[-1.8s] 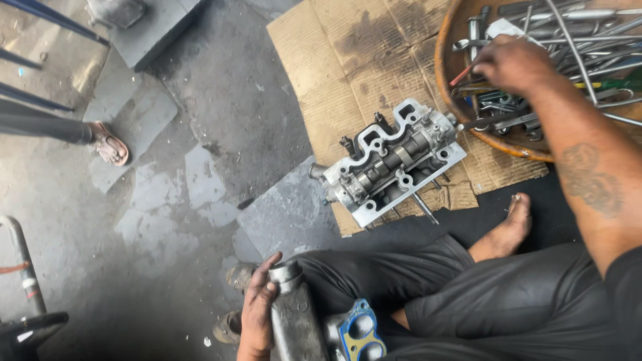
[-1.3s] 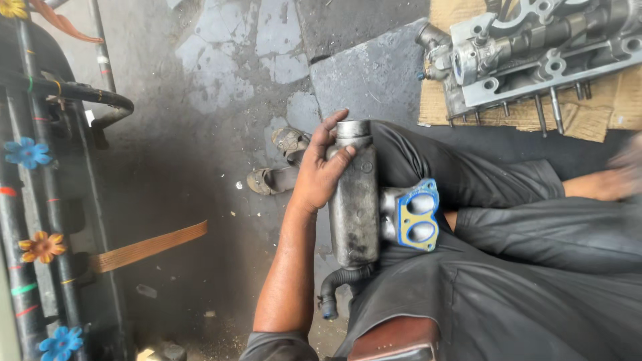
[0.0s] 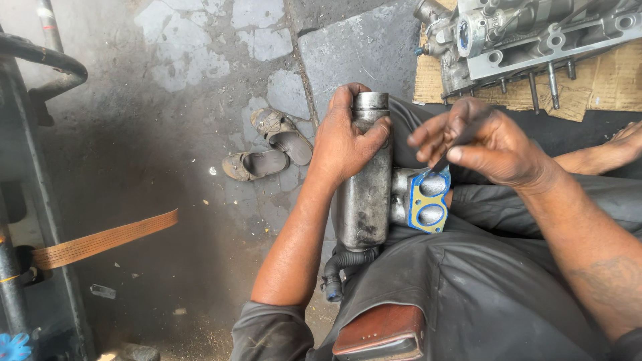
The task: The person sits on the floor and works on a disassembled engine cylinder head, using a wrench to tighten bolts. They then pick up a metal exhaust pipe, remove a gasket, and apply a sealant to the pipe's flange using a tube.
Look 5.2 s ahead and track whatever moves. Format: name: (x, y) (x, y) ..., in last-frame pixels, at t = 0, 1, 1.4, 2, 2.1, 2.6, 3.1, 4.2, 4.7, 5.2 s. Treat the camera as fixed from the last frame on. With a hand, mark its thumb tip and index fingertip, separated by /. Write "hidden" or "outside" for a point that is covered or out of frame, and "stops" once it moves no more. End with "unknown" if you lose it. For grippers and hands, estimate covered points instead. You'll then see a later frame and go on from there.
metal manifold pipe with blue flange: (366, 191) (365, 190) (365, 188) (366, 189) (367, 189) (371, 185) (374, 179) (367, 189) (371, 166) (363, 180)
yellow gasket: (428, 203) (429, 205) (426, 205) (424, 215) (425, 217) (431, 209) hidden (440, 215) stops
flat metal scraper blade: (461, 138) (439, 171) (432, 182) (426, 185) (424, 185) (419, 188) hidden hidden hidden hidden
left hand: (383, 120)/(361, 91) (386, 121)/(365, 91) (384, 120)/(363, 90) (391, 118)/(372, 89) (392, 118)/(374, 88) (394, 111)/(375, 81) (398, 113)/(379, 81) (402, 103)/(382, 76) (406, 103)/(385, 73) (407, 101)/(384, 70)
right hand: (450, 154)/(448, 133) (548, 62)/(494, 128) (505, 75)/(468, 132) (419, 130)/(420, 175) (413, 149)/(419, 187) (409, 125)/(411, 154) (378, 201)/(397, 224) (358, 164)/(381, 189) (359, 185)/(390, 205) (360, 176)/(385, 199)

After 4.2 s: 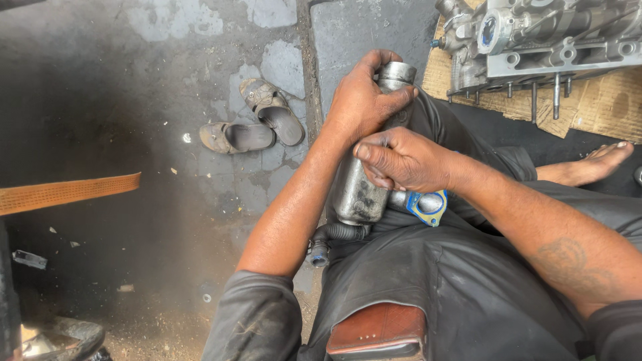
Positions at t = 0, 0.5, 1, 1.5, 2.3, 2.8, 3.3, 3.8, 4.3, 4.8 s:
metal manifold pipe with blue flange: (361, 175) (369, 153) (359, 165) (371, 156) (377, 161) (368, 164) (360, 164) (356, 167) (342, 163) (342, 157)
yellow gasket: (429, 209) (432, 214) (432, 209) (433, 212) (437, 195) (422, 193) (414, 202) (406, 212) (391, 170) (397, 158)
flat metal scraper blade: hidden hidden hidden hidden (488, 180) (443, 174) (434, 191) (457, 173) (479, 157) (449, 155)
left hand: (411, 93)/(394, 62) (416, 93)/(398, 60) (417, 91)/(398, 57) (419, 92)/(400, 57) (414, 92)/(398, 60) (406, 93)/(391, 65) (396, 97)/(379, 67) (386, 94)/(373, 70) (332, 87)/(320, 73) (316, 81)/(307, 69)
right hand: (367, 144)/(382, 174) (365, 166)/(389, 191) (369, 156)/(385, 185) (371, 170)/(402, 192) (520, 143)/(489, 175) (484, 95)/(461, 134) (453, 121)/(440, 154) (453, 160)/(437, 187) (448, 170)/(449, 151) (426, 153)/(433, 145)

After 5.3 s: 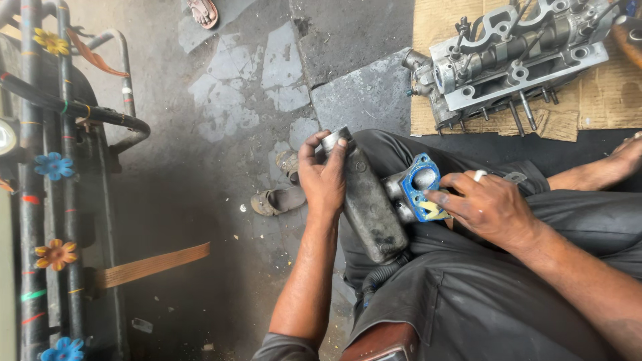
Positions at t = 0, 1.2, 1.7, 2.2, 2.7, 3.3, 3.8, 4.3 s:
metal manifold pipe with blue flange: (369, 201) (368, 152) (376, 211) (379, 212) (381, 208) stops
yellow gasket: (432, 209) (230, 187) (235, 155) stops
flat metal scraper blade: hidden hidden (458, 192) (459, 208) (464, 207) (469, 205) (458, 208) (465, 208)
left hand: (340, 143)/(327, 133) (384, 144)/(349, 118) (378, 158)/(346, 131) (379, 158)/(353, 132) (379, 153)/(353, 130) (370, 151)/(347, 129) (373, 149)/(351, 126) (377, 151)/(354, 126)
right hand: (446, 208)/(429, 193) (345, 204)/(337, 181) (476, 133)/(465, 165) (474, 153)/(471, 169) (480, 152)/(480, 169) (516, 130)/(500, 152) (503, 137)/(485, 157) (497, 144)/(485, 163)

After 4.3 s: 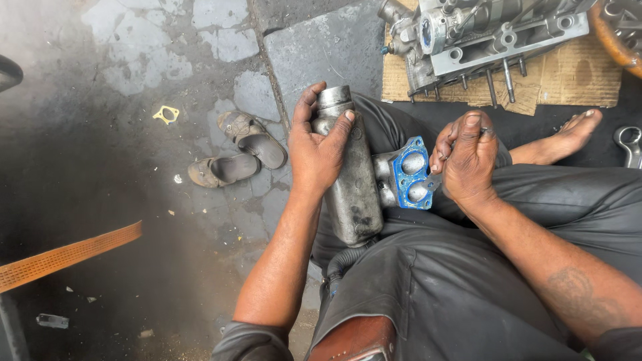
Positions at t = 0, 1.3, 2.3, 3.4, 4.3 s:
metal manifold pipe with blue flange: (352, 178) (334, 168) (356, 121) (363, 114) (357, 125)
left hand: (350, 117)/(322, 86) (348, 164)/(292, 134) (374, 119)/(330, 63) (386, 115)/(344, 51) (376, 116)/(334, 64)
right hand: (474, 115)/(456, 135) (504, 134)/(474, 145) (401, 124)/(397, 146) (416, 103)/(408, 136) (442, 85)/(425, 117)

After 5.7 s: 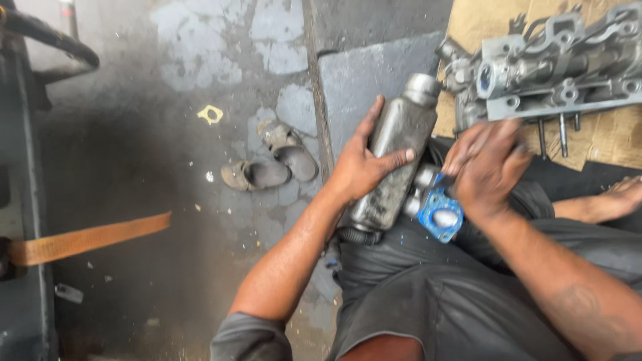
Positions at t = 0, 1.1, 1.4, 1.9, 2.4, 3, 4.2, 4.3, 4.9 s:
flat metal scraper blade: (444, 180) (443, 188) (444, 179) (447, 183) (450, 187) hidden (450, 161) (440, 176) (450, 170)
right hand: (484, 147)/(457, 170) (493, 140)/(467, 169) (496, 124)/(468, 158) (488, 152)/(461, 172) (498, 156)/(470, 182) (510, 150)/(478, 174) (493, 101)/(469, 139) (484, 103)/(464, 136) (470, 128)/(453, 159)

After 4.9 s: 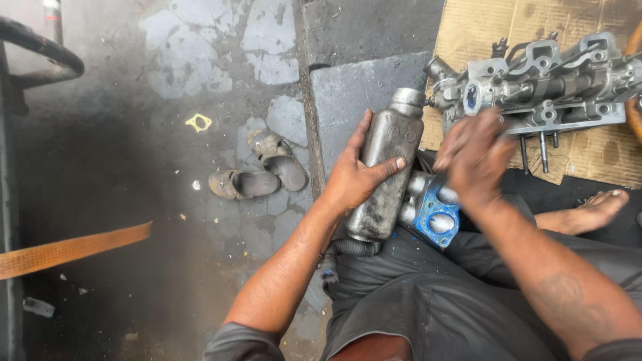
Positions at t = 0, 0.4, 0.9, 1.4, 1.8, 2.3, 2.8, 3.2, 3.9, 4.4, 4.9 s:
metal manifold pipe with blue flange: (385, 170) (387, 173) (384, 173) (384, 169) (374, 173) (361, 175) (354, 173) (347, 169) (283, 155) (286, 169) (288, 159)
flat metal scraper blade: (438, 183) hidden hidden hidden hidden (512, 218) (479, 216) (453, 203) hidden hidden (468, 223)
left hand: (402, 164)/(367, 112) (405, 164)/(368, 110) (402, 163)/(366, 110) (401, 160)/(366, 109) (390, 161)/(357, 111) (379, 162)/(347, 120) (365, 189)/(338, 152) (359, 192)/(334, 160) (271, 177)/(236, 149) (284, 198)/(255, 177) (289, 208)/(257, 138)
right hand: (457, 144)/(441, 172) (457, 136)/(440, 166) (445, 183)/(439, 193) (447, 227)/(430, 218) (448, 218)/(450, 207) (501, 208)/(483, 217) (417, 219)/(406, 206) (400, 206)/(396, 200) (407, 227)/(407, 212) (411, 220)/(412, 209) (502, 182)/(468, 197)

